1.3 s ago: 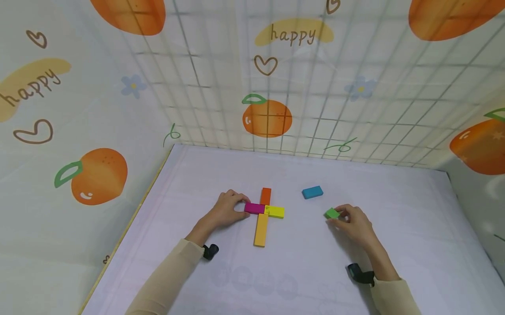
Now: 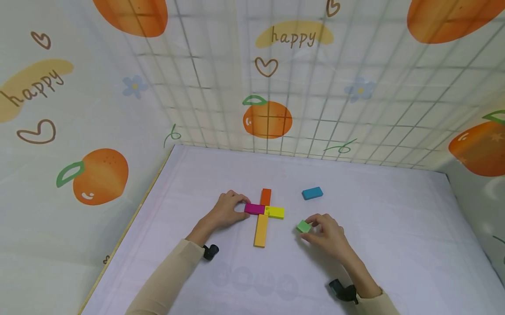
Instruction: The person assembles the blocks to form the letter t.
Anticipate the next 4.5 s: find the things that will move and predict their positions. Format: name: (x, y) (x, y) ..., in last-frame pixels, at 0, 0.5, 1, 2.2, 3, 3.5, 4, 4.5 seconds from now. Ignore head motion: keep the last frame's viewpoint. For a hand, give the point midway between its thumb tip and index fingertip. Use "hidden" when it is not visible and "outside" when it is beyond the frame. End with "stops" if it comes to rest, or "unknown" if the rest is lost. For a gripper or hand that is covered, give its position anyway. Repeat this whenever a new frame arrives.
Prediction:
green square block: (304, 227) (291, 234) (282, 241) (269, 255) (265, 255) stops
right hand: (302, 228) (289, 236) (279, 243) (267, 258) (263, 258) (262, 259) (262, 259) (267, 250)

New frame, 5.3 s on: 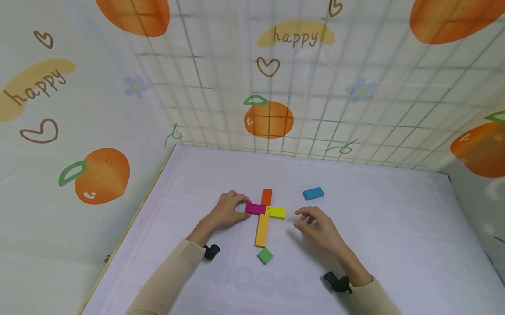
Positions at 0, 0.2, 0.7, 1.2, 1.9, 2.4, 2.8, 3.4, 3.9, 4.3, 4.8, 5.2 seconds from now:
blue rectangular block: (313, 193) (313, 193) (313, 193) (313, 193) (313, 193) (314, 192) (313, 192) (315, 192) (315, 197) (317, 202) (315, 211) (311, 220)
right hand: (294, 220) (300, 214) (313, 199) (318, 189) (313, 192) (313, 193) (313, 192) (315, 193) (316, 198) (317, 203) (315, 214) (312, 222)

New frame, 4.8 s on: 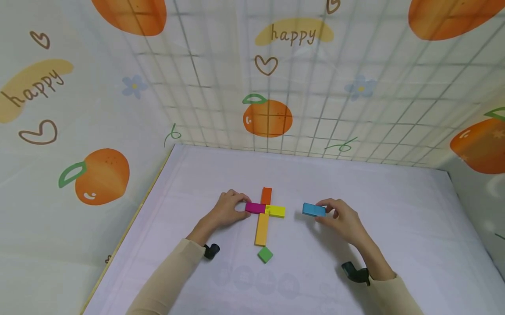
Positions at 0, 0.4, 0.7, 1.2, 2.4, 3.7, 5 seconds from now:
blue rectangular block: (314, 210) (311, 219) (309, 224) (301, 235) (288, 259) (285, 262) (284, 262)
right hand: (315, 212) (311, 220) (309, 226) (300, 238) (287, 260) (286, 265) (284, 265)

